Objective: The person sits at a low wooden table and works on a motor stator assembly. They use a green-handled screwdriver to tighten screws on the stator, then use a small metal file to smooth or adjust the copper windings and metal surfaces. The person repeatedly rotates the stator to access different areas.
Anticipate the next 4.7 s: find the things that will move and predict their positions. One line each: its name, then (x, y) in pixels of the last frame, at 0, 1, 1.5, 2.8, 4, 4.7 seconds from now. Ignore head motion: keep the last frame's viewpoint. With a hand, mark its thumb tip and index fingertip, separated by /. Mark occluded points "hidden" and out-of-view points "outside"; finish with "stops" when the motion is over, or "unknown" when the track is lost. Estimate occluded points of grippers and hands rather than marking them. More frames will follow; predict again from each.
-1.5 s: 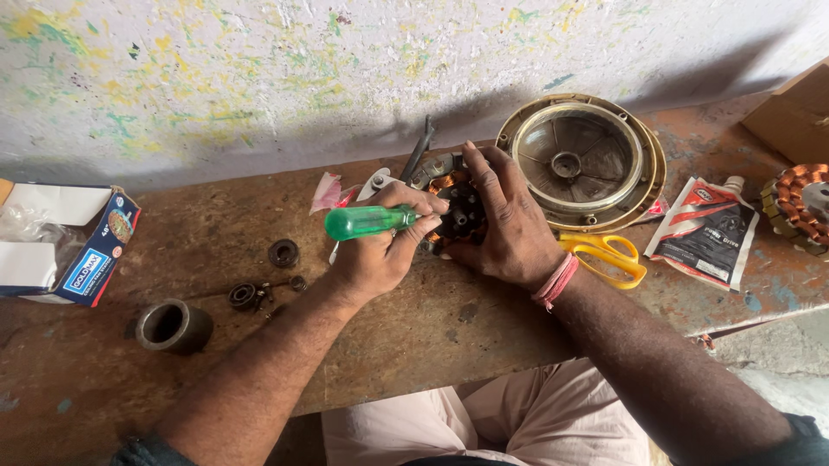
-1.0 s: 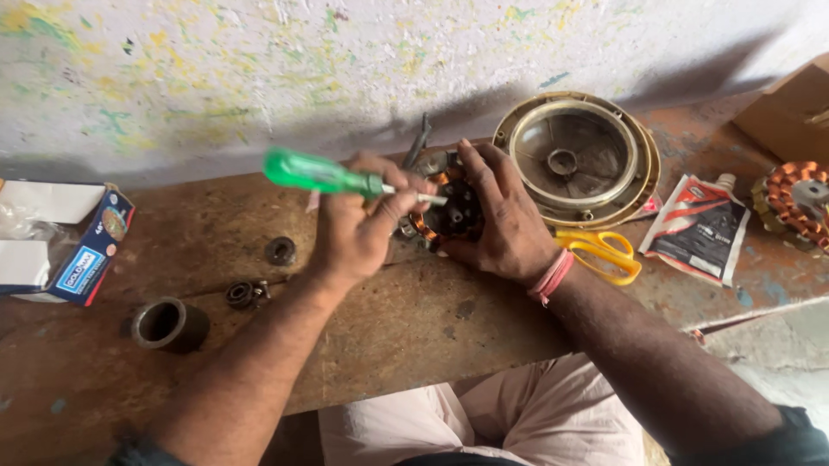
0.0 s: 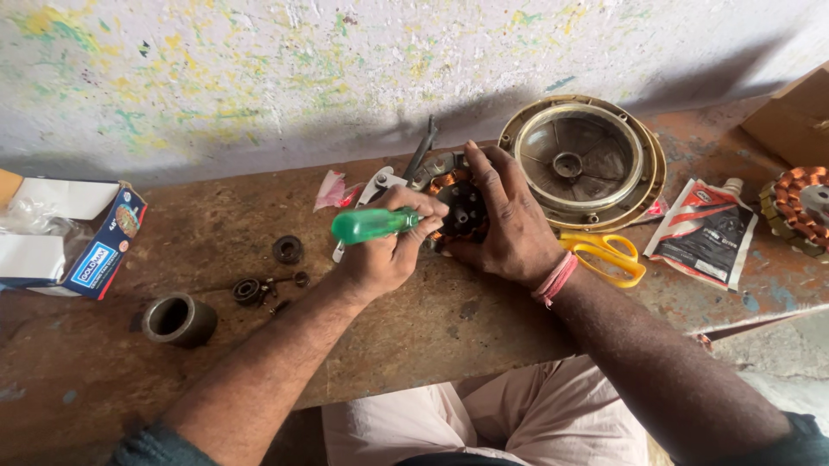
green-handled screwdriver: (391, 221) (390, 219) (454, 191) (562, 201) (565, 191) (546, 204)
left hand: (437, 216)/(427, 211) (435, 215)/(424, 207) (436, 209)/(427, 211) (448, 162)/(448, 169) stops
right hand: (447, 247)/(468, 142) (445, 248)/(467, 141) (467, 252)/(489, 163) (503, 200)/(504, 204) (484, 203)/(484, 203) (480, 208)/(480, 213)

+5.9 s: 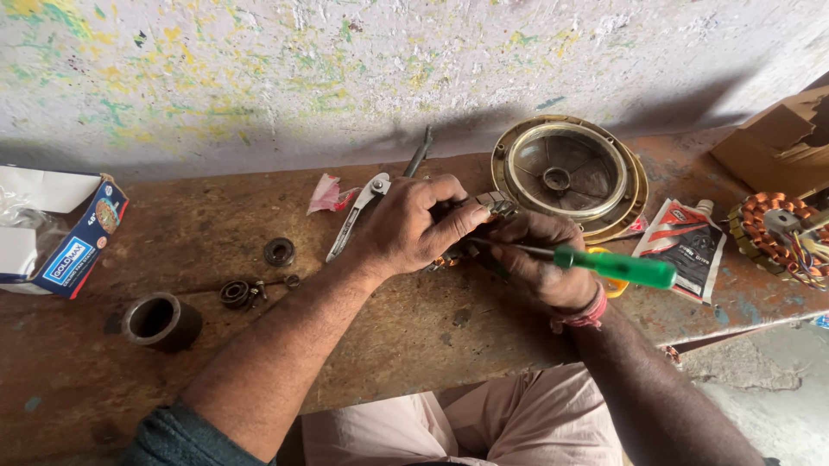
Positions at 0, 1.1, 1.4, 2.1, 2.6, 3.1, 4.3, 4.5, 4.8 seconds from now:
green-handled screwdriver: (580, 259) (549, 312) (539, 312) (612, 217) (609, 217) (609, 216) (593, 226) (582, 235) (650, 240)
left hand: (484, 214)/(466, 219) (462, 191)/(455, 156) (475, 217)/(460, 159) (483, 206)/(477, 158) (487, 211)/(481, 161) (485, 209)/(483, 161) (467, 186)/(461, 152) stops
right hand: (501, 252)/(501, 245) (520, 253)/(513, 229) (573, 257)/(562, 244) (488, 222)/(503, 214) (485, 230)/(496, 217) (495, 240)/(492, 206) (490, 222)/(491, 207) (479, 248)/(481, 221) (540, 264)/(546, 235)

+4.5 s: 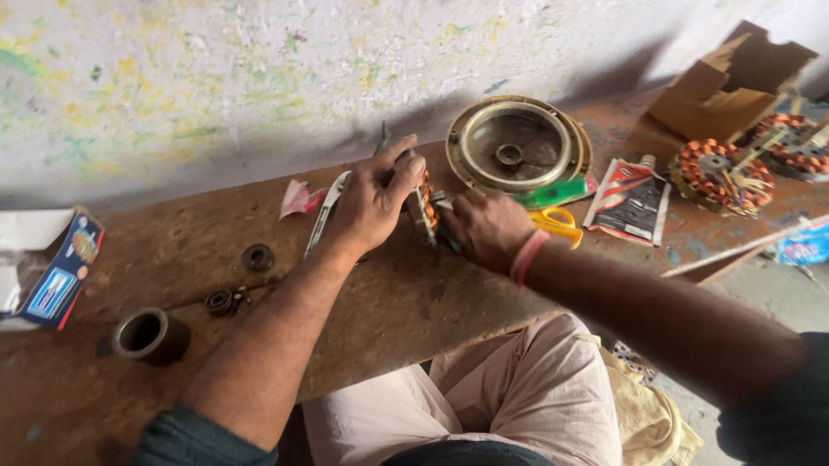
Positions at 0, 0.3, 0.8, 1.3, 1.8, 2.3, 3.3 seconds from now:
green-handled screwdriver: (528, 199) (580, 192) (604, 185) (598, 188) stops
left hand: (420, 165)/(417, 143) (423, 166)/(420, 144) (414, 159)/(410, 141) (415, 163)/(412, 143) (432, 187)/(437, 147) (419, 189)/(438, 149) (408, 170)/(414, 144)
right hand: (445, 228)/(444, 203) (499, 234)/(500, 206) (580, 225)/(563, 215) (513, 239)/(516, 223) (438, 224)/(439, 213) (436, 219)/(427, 213) (468, 244)/(474, 220)

